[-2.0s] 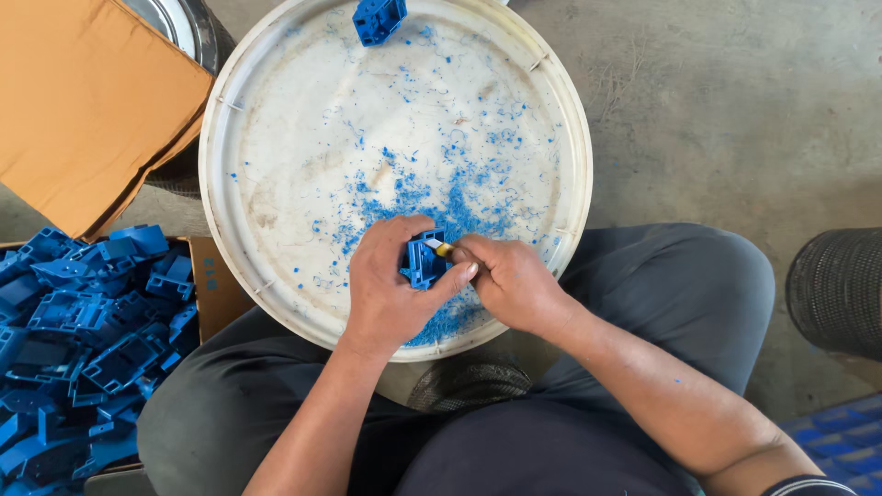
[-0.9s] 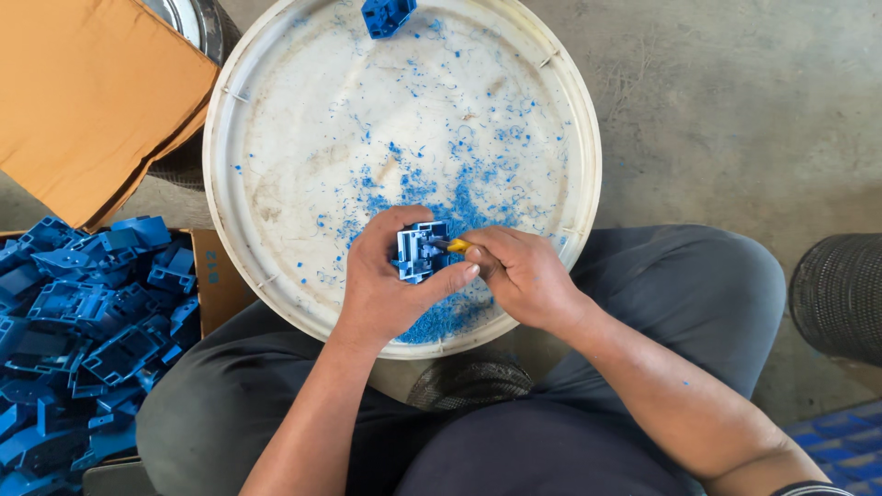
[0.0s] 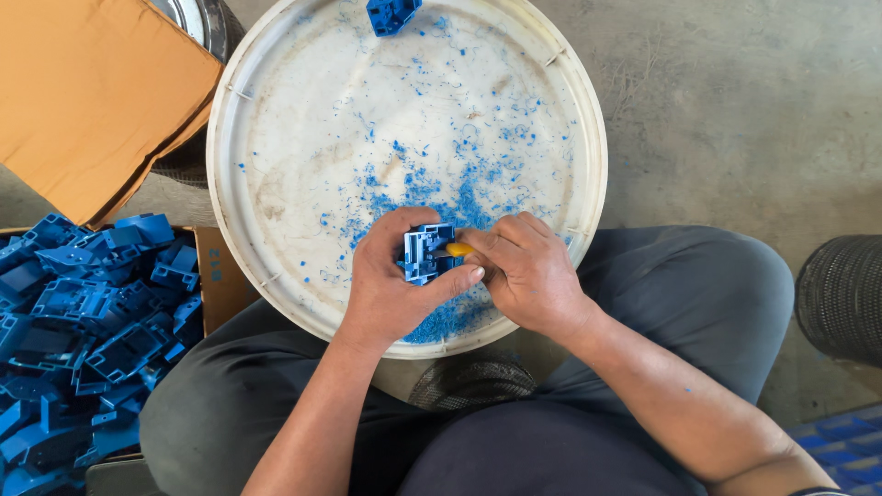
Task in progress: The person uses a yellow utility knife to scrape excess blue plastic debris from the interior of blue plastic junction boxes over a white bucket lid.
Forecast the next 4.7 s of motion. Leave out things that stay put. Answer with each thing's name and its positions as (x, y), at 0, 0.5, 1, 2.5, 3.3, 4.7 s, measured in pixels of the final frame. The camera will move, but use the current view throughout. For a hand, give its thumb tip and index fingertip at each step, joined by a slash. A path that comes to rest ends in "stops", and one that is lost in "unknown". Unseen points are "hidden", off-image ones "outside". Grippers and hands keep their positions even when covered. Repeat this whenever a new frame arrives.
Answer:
yellow utility knife: (460, 249) (459, 253) (460, 254) (451, 277) (467, 266) (478, 250)
left hand: (474, 273)/(437, 223) (477, 269)/(439, 221) (477, 269)/(442, 229) (456, 292)/(443, 246) (466, 296)/(441, 237) (426, 235)/(421, 220)
right hand: (480, 262)/(464, 235) (479, 264)/(462, 242) (486, 269)/(461, 239) (469, 285)/(458, 273) (478, 273)/(468, 268) (475, 260)/(462, 237)

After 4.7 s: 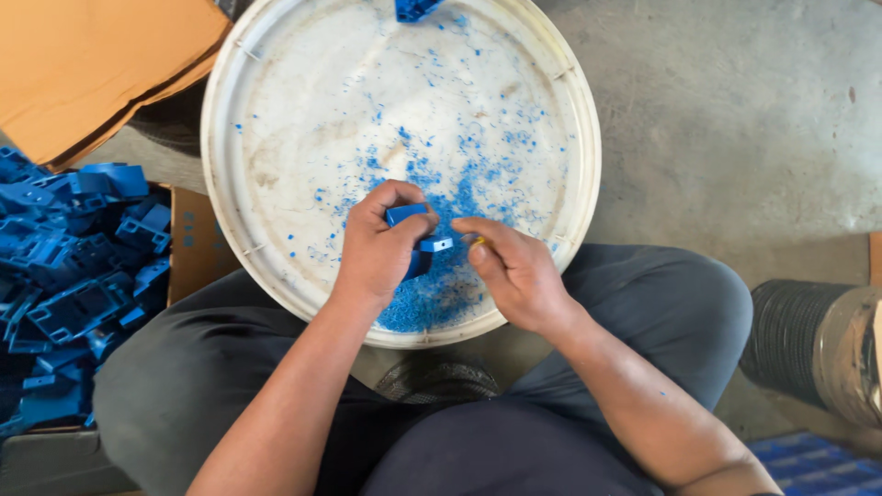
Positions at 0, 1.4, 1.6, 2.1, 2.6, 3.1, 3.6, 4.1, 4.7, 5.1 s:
yellow utility knife: (478, 241) (473, 268) (473, 269) (480, 252) (470, 255) (443, 288) (480, 250) (471, 259) stops
blue plastic junction box: (415, 240) (431, 266) (431, 266) (442, 240) (445, 241) (448, 241) (426, 246) (432, 256) stops
left hand: (428, 219)/(426, 204) (438, 242)/(432, 238) (437, 243)/(430, 238) (436, 206)/(424, 207) (450, 231)/(441, 204) (444, 220)/(431, 193) (395, 193)/(407, 208) (405, 195)/(406, 199) (410, 198)/(404, 201) (412, 199)/(404, 202)
right hand: (474, 250)/(463, 227) (438, 275)/(471, 271) (440, 275)/(472, 276) (442, 275)/(473, 263) (433, 276)/(473, 271) (427, 301)/(458, 296) (440, 271)/(467, 247) (434, 271)/(477, 263) stops

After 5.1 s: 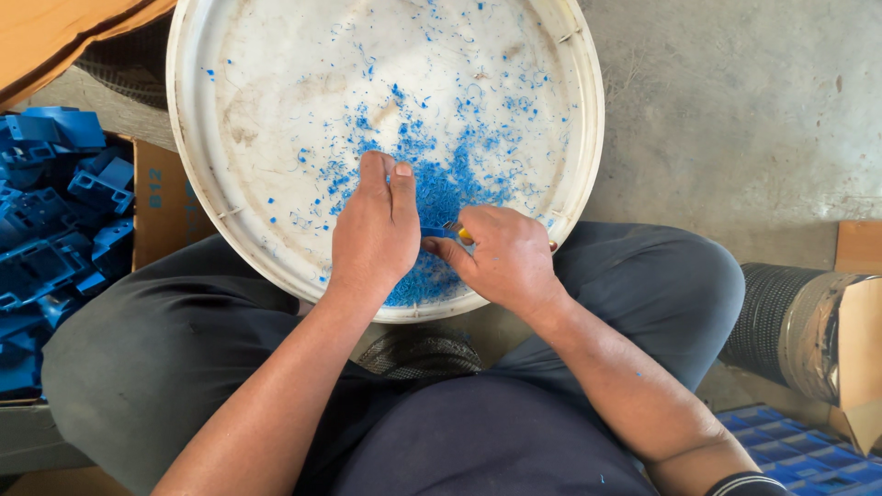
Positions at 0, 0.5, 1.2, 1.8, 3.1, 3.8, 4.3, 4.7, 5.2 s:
yellow utility knife: (464, 236) (462, 239) (475, 231) (475, 218) (488, 268) (479, 279) (513, 214) (512, 201) (558, 21)
blue plastic junction box: (427, 233) (428, 234) (423, 237) (422, 225) (423, 280) (415, 294) hidden hidden hidden
left hand: (403, 168)/(393, 171) (406, 169)/(394, 172) (404, 173)/(403, 179) (404, 165)/(413, 173) (405, 211)/(426, 215) (390, 229)/(404, 235) outside outside unknown
right hand: (425, 250)/(469, 240) (426, 249)/(466, 244) (440, 244)/(450, 238) (451, 226)/(442, 226) (461, 277)/(447, 268) (451, 302)/(460, 264) (492, 222)/(489, 215) (489, 209)/(490, 200) (517, 31)/(531, 7)

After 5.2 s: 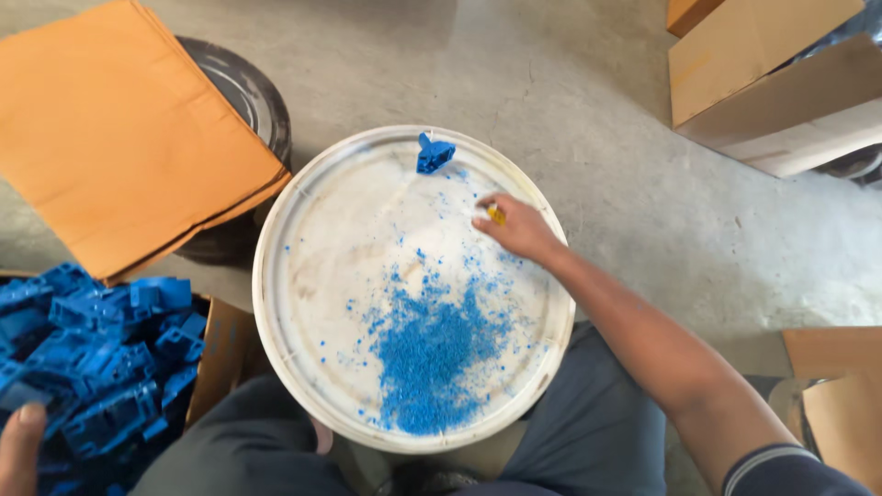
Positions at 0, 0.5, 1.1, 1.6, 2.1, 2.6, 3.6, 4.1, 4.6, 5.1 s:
yellow utility knife: (498, 216) (514, 195) (479, 343) (451, 330) (464, 313) (456, 340) (453, 347) stops
blue plastic junction box: (434, 156) (444, 187) (450, 342) (423, 350) (419, 341) (417, 355) (430, 363) stops
right hand: (472, 225)/(478, 209) (446, 203)/(443, 187) (452, 354)/(455, 333) (435, 333)/(426, 331) (467, 323)/(451, 316) (433, 391)/(439, 341) (429, 407)/(449, 350) stops

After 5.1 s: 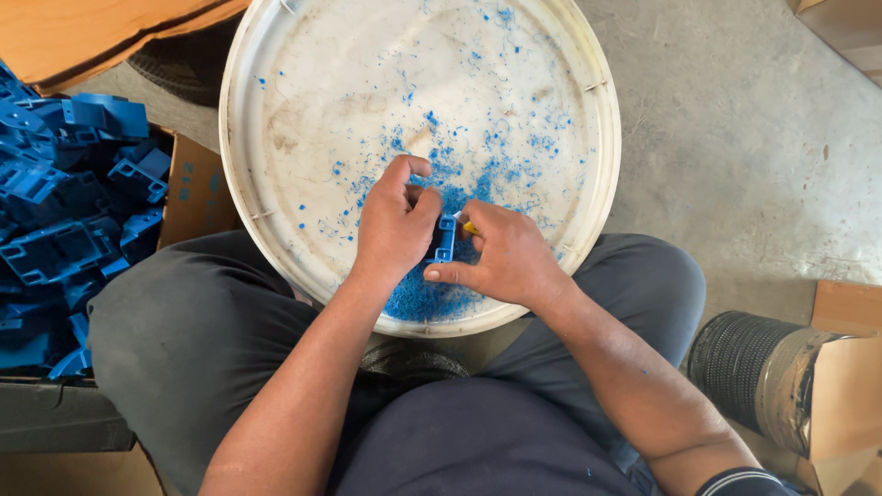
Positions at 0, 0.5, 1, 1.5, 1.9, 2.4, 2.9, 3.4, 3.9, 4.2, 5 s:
yellow utility knife: (470, 227) (467, 232) (466, 234) (468, 246) (465, 253) (467, 243) (463, 258) (484, 218) (480, 224) (477, 225) (473, 216)
blue plastic junction box: (441, 238) (441, 240) (441, 239) (442, 238) (442, 236) (441, 233) (437, 232) (440, 215) (447, 233) (447, 231) (446, 220)
left hand: (433, 194)/(430, 176) (434, 195)/(430, 177) (431, 194)/(427, 178) (433, 194)/(430, 177) (432, 193)/(429, 177) (429, 191)/(425, 176) (426, 189)/(422, 175) (417, 179)/(436, 204) (427, 188)/(438, 217) (431, 187)/(438, 217) (419, 179)/(418, 214)
right hand: (428, 283)/(467, 233) (426, 281)/(471, 243) (424, 276)/(471, 246) (427, 276)/(474, 255) (427, 273)/(475, 260) (430, 270)/(472, 251) (427, 266)/(474, 264) (456, 229)/(468, 230) (441, 256)/(478, 234) (439, 251)/(479, 233) (437, 243)/(468, 215)

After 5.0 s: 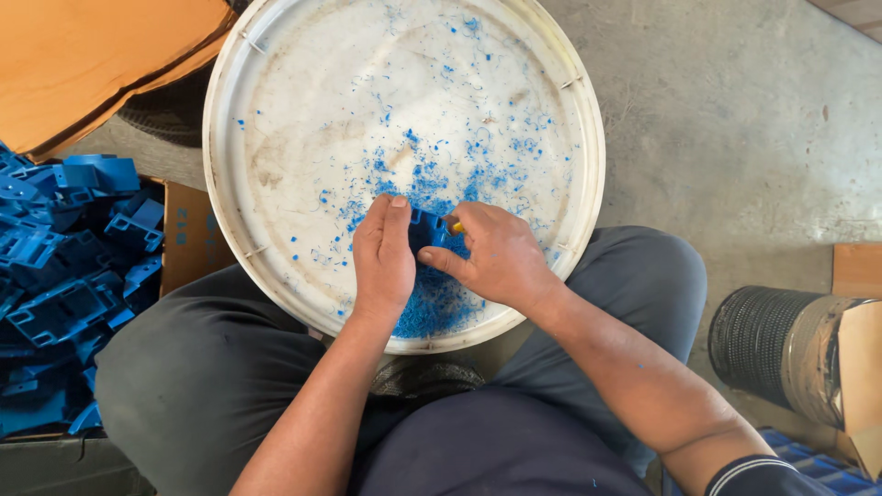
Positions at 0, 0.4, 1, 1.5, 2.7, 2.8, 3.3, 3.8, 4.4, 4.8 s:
yellow utility knife: (458, 227) (456, 229) (453, 247) (458, 232) (461, 231) (464, 233) (463, 256) (453, 231) (449, 237) (450, 237)
left hand: (399, 197)/(403, 231) (408, 198)/(414, 227) (407, 199)/(411, 230) (415, 209)/(409, 219) (422, 204)/(408, 215) (424, 201)/(411, 223) (437, 208)/(419, 230) (409, 191)/(405, 225) (416, 193)/(408, 227) (418, 193)/(409, 226)
right hand: (423, 258)/(453, 226) (424, 256)/(457, 232) (430, 257)/(462, 251) (424, 252)/(456, 239) (423, 256)/(457, 239) (426, 267)/(462, 236) (428, 277)/(473, 260) (417, 288)/(451, 234) (415, 294)/(451, 243) (416, 302)/(452, 245)

